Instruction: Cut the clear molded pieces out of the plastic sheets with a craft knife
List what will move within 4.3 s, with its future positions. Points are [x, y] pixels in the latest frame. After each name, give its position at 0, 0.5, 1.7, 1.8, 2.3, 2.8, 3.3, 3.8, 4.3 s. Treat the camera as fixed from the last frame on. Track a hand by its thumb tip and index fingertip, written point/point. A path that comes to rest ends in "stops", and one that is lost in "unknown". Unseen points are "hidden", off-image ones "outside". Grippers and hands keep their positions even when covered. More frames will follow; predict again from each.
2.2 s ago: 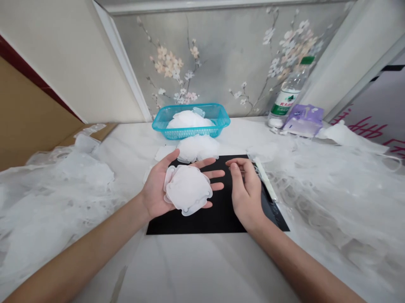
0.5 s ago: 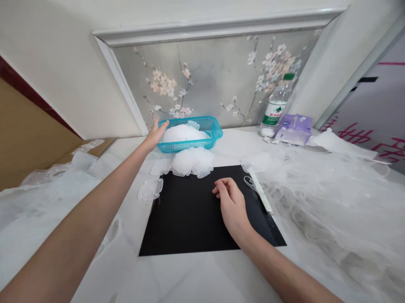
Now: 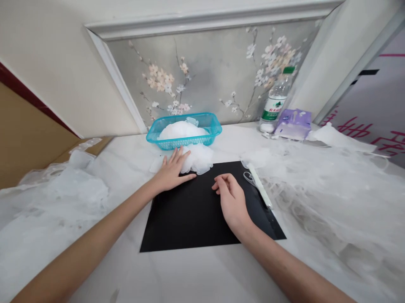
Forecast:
stack of clear plastic pieces: hidden [189, 179] [181, 177] [178, 175] [173, 163] [182, 164] [182, 165] [193, 183] [200, 184]
clear molded plastic piece: hidden hidden [191, 194] [191, 194] [191, 194] [197, 200] [214, 178] [207, 191] hidden
left hand: [196, 173]/[191, 153] [179, 184]/[200, 172] [185, 170]/[186, 161] [182, 166]/[182, 159] [168, 151]/[186, 156] [173, 152]/[194, 149] [173, 153]/[193, 148] [186, 165]/[207, 168] [183, 156]/[217, 171]
right hand: [219, 177]/[216, 184] [220, 177]/[217, 183] [197, 202]/[193, 189] [198, 202]/[194, 191] [199, 199]/[197, 204] [202, 196]/[201, 200] [223, 171]/[212, 174] [215, 183]/[214, 186] [212, 187]/[207, 181]

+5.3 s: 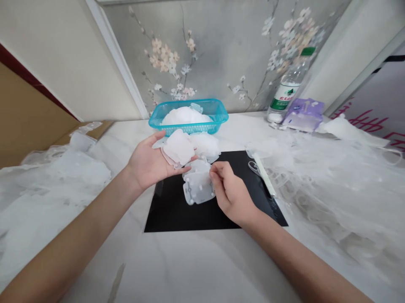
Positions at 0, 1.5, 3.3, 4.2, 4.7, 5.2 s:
stack of clear plastic pieces: [178, 149] [200, 172] [190, 107] hidden hidden hidden
stack of clear plastic pieces: hidden hidden [199, 161] [197, 151] [175, 144] [193, 169]
left hand: [168, 133]/[191, 141] [188, 144]/[212, 166] [196, 94]/[191, 89] [197, 141]/[195, 132] [162, 134]/[180, 132] [177, 143]/[199, 146]
right hand: [211, 175]/[210, 177] [206, 185]/[207, 180] [180, 231]/[194, 234] [184, 221]/[197, 228] [184, 221]/[196, 227] [206, 181]/[199, 173]

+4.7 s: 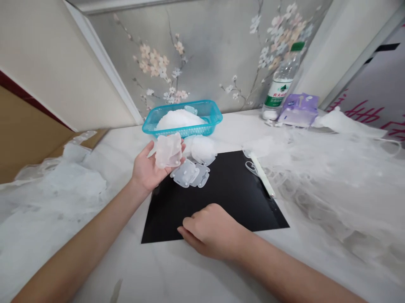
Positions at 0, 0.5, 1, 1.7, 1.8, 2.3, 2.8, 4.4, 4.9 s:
stack of clear plastic pieces: [168, 151] [188, 175] [183, 192] [186, 196] [187, 197] [176, 192] [182, 193] [181, 102] hidden
left hand: [155, 141]/[174, 137] [171, 150]/[195, 150] [186, 162]/[209, 163] [186, 161]/[208, 160] [186, 162]/[208, 160] [175, 153]/[203, 151] [176, 157]/[203, 159] unknown
right hand: [183, 230]/[195, 235] [201, 187]/[195, 179] [197, 190]/[197, 185] [219, 171]/[223, 172] [222, 172]/[225, 175] [214, 172]/[222, 165] [227, 166]/[225, 165] [208, 170]/[208, 183] [210, 169]/[210, 183]

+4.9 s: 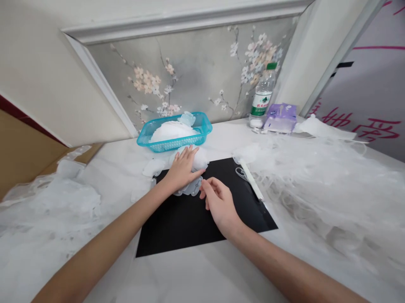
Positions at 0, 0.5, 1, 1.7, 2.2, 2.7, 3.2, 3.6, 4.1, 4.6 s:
stack of clear plastic pieces: [197, 159] [198, 153] [201, 187] [170, 178] [150, 177] [165, 171] [176, 173] [170, 188] [172, 177] [175, 185]
clear molded plastic piece: hidden hidden hidden hidden hidden [206, 187] [220, 167] [225, 166] [221, 167] hidden
left hand: [204, 171]/[196, 150] [194, 157]/[197, 147] [205, 195]/[207, 172] [176, 165]/[181, 159] [151, 148]/[186, 150] [165, 158]/[168, 156] [162, 151]/[188, 155] [161, 151]/[196, 157] [160, 158]/[179, 158] [173, 164]/[191, 161]
right hand: [201, 178]/[202, 192] [203, 178]/[203, 192] [221, 171]/[221, 186] [218, 171]/[219, 184] [196, 192]/[195, 192] [202, 184]/[201, 187] [235, 166]/[232, 170] [239, 165]/[237, 170] [238, 167]/[235, 170] [204, 191]/[199, 184]

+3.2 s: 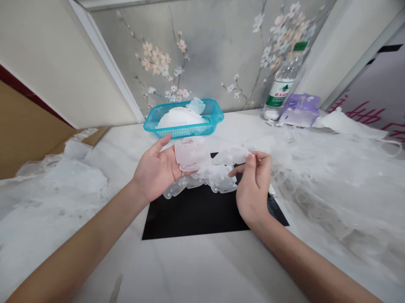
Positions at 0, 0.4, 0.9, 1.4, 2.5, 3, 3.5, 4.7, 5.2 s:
stack of clear plastic pieces: [193, 155] hidden [186, 160] [193, 168] [189, 168] [197, 172] [190, 165] [193, 176] [194, 174]
left hand: [171, 134]/[198, 141] [173, 132]/[210, 142] [169, 142]/[188, 144] [183, 148]/[201, 147] [181, 149]/[198, 153] [188, 155]/[201, 153] [188, 165]/[192, 146] [185, 168]/[195, 154] [189, 166]/[191, 156]
right hand: [250, 156]/[245, 160] [254, 154]/[251, 160] [254, 157]/[249, 160] [215, 180]/[211, 172] [236, 162]/[238, 158] [228, 167]/[218, 162] [217, 174]/[217, 167] [193, 199]/[190, 198] [195, 197]/[190, 195]

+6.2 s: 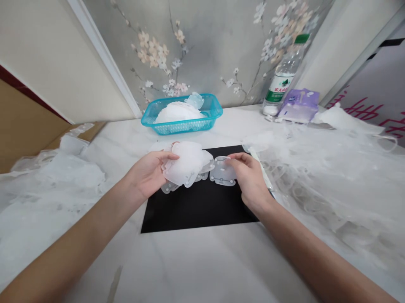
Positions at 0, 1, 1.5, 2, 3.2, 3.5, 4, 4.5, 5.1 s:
stack of clear plastic pieces: [187, 163] [189, 170] [188, 169] [164, 147] [179, 163] [190, 171] [194, 172] stops
left hand: [181, 159]/[184, 145] [184, 161]/[192, 147] [182, 161]/[192, 150] [157, 140]/[166, 129] [175, 156]/[183, 147] [180, 153]/[193, 152] [190, 169]/[194, 154] [198, 176]/[204, 158] [190, 169]/[197, 153]
right hand: [226, 159]/[229, 159] [207, 175]/[206, 164] [212, 172]/[210, 160] [200, 176]/[200, 164] [234, 155]/[239, 143] [193, 192]/[184, 183] [217, 175]/[213, 163] [222, 157]/[226, 163] [224, 164]/[219, 159]

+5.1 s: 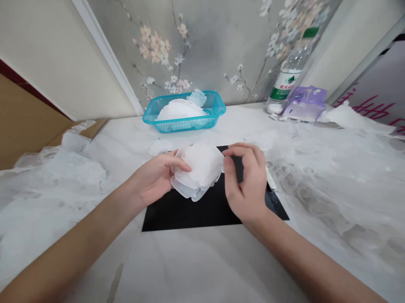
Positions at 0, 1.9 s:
stack of clear plastic pieces: [197, 170] [176, 95]
left hand: [192, 168]/[199, 151] [163, 97]/[160, 91]
right hand: [228, 163]/[223, 158] [226, 153]/[223, 164]

